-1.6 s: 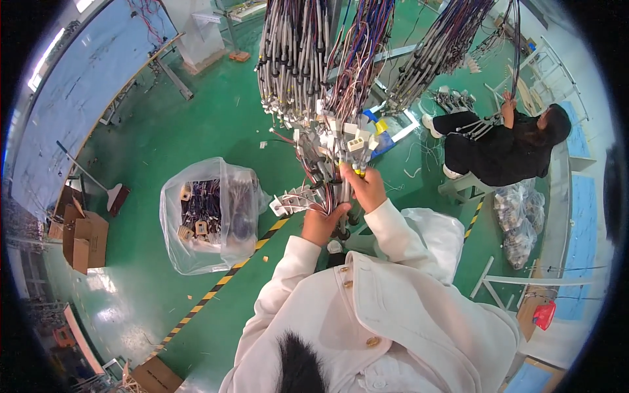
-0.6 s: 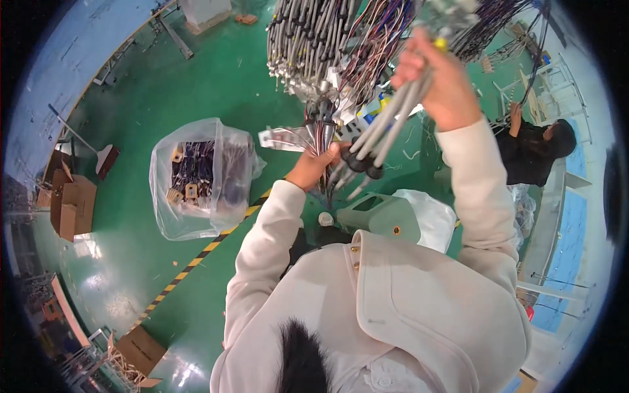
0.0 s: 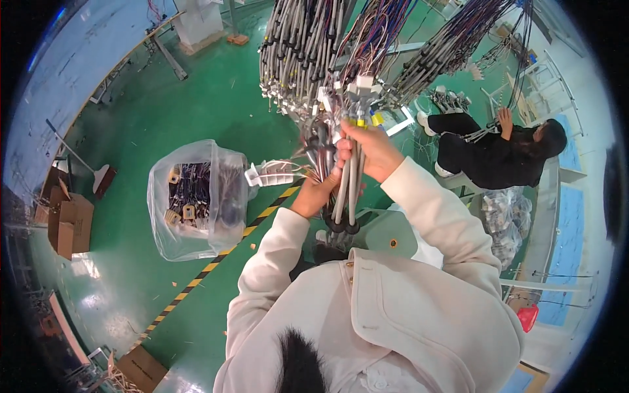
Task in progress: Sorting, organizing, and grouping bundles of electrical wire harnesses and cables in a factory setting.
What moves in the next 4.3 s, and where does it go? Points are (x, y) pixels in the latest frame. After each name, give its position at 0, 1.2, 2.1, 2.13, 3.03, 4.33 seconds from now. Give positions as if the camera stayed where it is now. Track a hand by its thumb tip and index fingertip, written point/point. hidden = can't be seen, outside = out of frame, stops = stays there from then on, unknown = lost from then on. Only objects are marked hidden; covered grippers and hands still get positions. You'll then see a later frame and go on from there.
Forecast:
bundle of gray-sleeved multicolored wire harnesses: (336, 175) (323, 178) (289, 165) (289, 162) (309, 216) (279, 123)
left hand: (338, 169)/(349, 168) (361, 196)/(349, 177) (303, 146)/(305, 154) (300, 146)/(303, 156) (319, 219)/(323, 199) (275, 161)/(275, 166)
right hand: (346, 121)/(347, 135) (324, 177)/(326, 175) (317, 211)/(315, 182) (316, 209)/(315, 185) (320, 217)/(328, 212) (347, 102)/(347, 126)

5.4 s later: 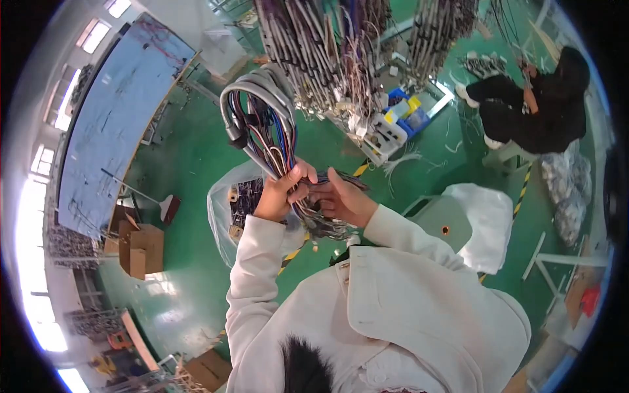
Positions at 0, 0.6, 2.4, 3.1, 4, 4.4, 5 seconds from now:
bundle of gray-sleeved multicolored wire harnesses: (275, 152) (301, 183) (337, 150) (322, 150) (288, 134) (287, 155) (318, 203)
left hand: (296, 168)/(300, 175) (309, 209)/(314, 197) (358, 183)/(354, 164) (357, 177)/(345, 151) (308, 139)/(309, 139) (315, 175)/(314, 175) (327, 196)/(328, 202)
right hand: (330, 169)/(312, 195) (372, 158)/(373, 161) (335, 143)/(338, 145) (319, 149)/(325, 146) (308, 188)/(313, 177) (307, 203)/(296, 179) (400, 177)/(400, 177)

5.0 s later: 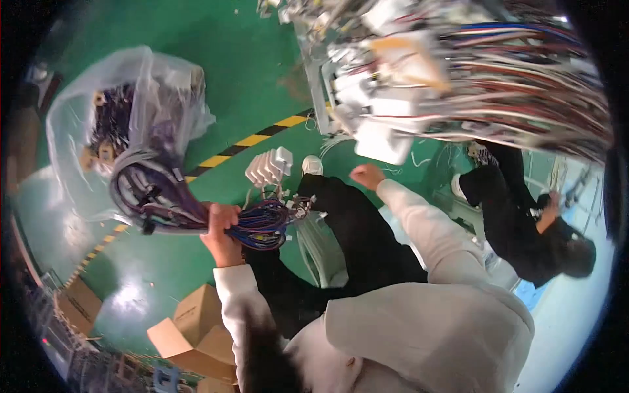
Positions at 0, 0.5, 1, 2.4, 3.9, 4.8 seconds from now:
bundle of gray-sleeved multicolored wire harnesses: (197, 214) (224, 229) (221, 217) (385, 221) (369, 241) (377, 247)
thin white tie: hidden hidden hidden (388, 248) (392, 225) (396, 230)
left hand: (218, 204)/(218, 216) (215, 226)/(223, 237) (235, 225)/(236, 227) (389, 234)/(372, 232) (386, 225)/(387, 220) (388, 230)/(390, 227)
right hand: (352, 178)/(352, 176) (343, 144)/(343, 142) (346, 145)/(347, 146) (410, 265)/(406, 261) (398, 221)/(396, 218) (407, 232)/(406, 226)

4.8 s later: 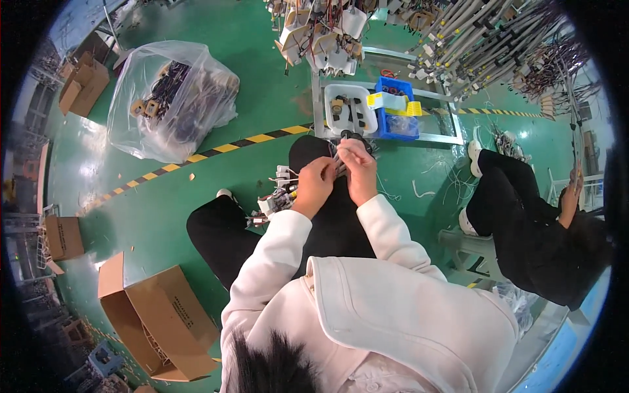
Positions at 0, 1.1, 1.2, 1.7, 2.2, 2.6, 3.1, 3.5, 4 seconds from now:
bundle of gray-sleeved multicolored wire harnesses: (314, 179) (318, 189) (318, 192) (320, 188) (320, 190) (323, 184) (326, 184) (330, 181) (327, 178)
thin white tie: (335, 159) (337, 196) (341, 195) (333, 193) (328, 178) (330, 179) (328, 180) (333, 181) hidden
left hand: (332, 167)/(334, 163) (333, 184)/(338, 180) (335, 186)/(340, 183) (330, 181)/(333, 178) (324, 179)/(322, 176) (316, 169)/(313, 170) (329, 162)/(329, 173) (333, 172)/(330, 179) (329, 186)/(337, 170)
right hand: (342, 152)/(341, 146) (348, 173)/(339, 165) (343, 173)/(334, 166) (338, 175)/(331, 167) (336, 174)/(338, 174) (343, 195)/(347, 192) (332, 189)/(336, 185) (337, 192)/(342, 185) (341, 184)/(344, 183)

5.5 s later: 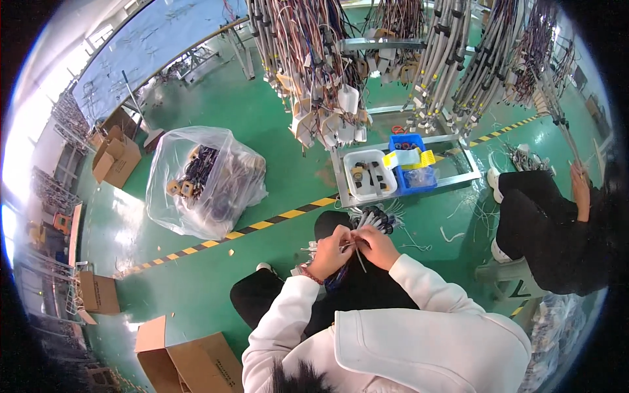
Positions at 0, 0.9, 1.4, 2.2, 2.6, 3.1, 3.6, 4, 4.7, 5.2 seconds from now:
bundle of gray-sleeved multicolored wire harnesses: (349, 246) (349, 248) (346, 250) (337, 248) (281, 226) (200, 245) (205, 263) (209, 292) (223, 206) (208, 174)
thin white tie: (357, 252) (355, 236) (354, 242) hidden hidden hidden hidden hidden hidden hidden
left hand: (353, 246)/(348, 236) (353, 236)/(349, 225) (343, 246)/(338, 246) (357, 250)/(342, 238) (275, 234)/(273, 231) (169, 236)/(183, 231) (190, 268)/(192, 267) (211, 292)/(207, 292) (222, 221)/(228, 212) (219, 195)/(222, 186)
right hand: (357, 244)/(353, 234) (360, 238)/(358, 235) (362, 241)/(364, 237) (362, 246)/(363, 237) (346, 245)/(343, 244) (346, 238)/(343, 236) (346, 232)/(344, 233) (348, 230)/(344, 229) (258, 190)/(252, 213) (224, 181)/(220, 206)

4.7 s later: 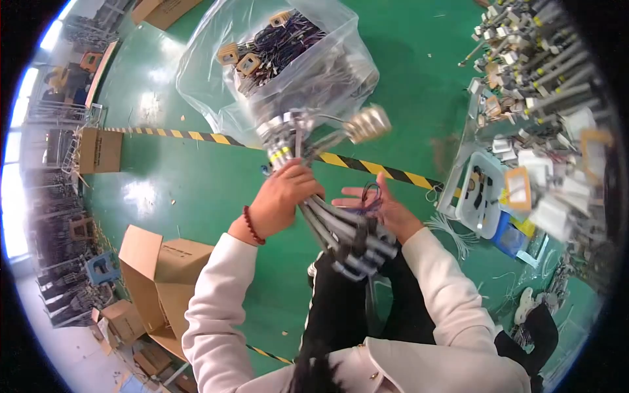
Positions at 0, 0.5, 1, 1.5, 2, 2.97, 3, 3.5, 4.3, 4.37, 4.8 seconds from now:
bundle of gray-sleeved multicolored wire harnesses: (319, 201) (318, 121) (338, 109) (255, 69) (249, 50) (289, 75) (290, 77) (296, 74) stops
large clear plastic bag: (278, 69) (278, 69) (269, 58) (265, 69) (271, 76) (262, 81) (260, 82) (249, 75) (241, 44) (246, 47) (248, 37)
left hand: (296, 201)/(316, 195) (322, 177)/(337, 160) (275, 104)/(267, 85) (308, 154)/(310, 142) (287, 156)/(293, 152) (275, 151)/(283, 141) (273, 151)/(281, 140) (260, 134)/(265, 128) (225, 131)/(232, 129) (230, 137)/(237, 138) (244, 164)/(259, 168)
right hand: (384, 174)/(349, 195) (345, 149)/(304, 169) (327, 164)/(332, 166) (263, 94)/(282, 91) (278, 73)/(274, 69) (310, 84)/(312, 86) (312, 84)/(313, 86) (324, 97)/(316, 84) (354, 19)/(390, 33) (342, 14)/(374, 34) outside

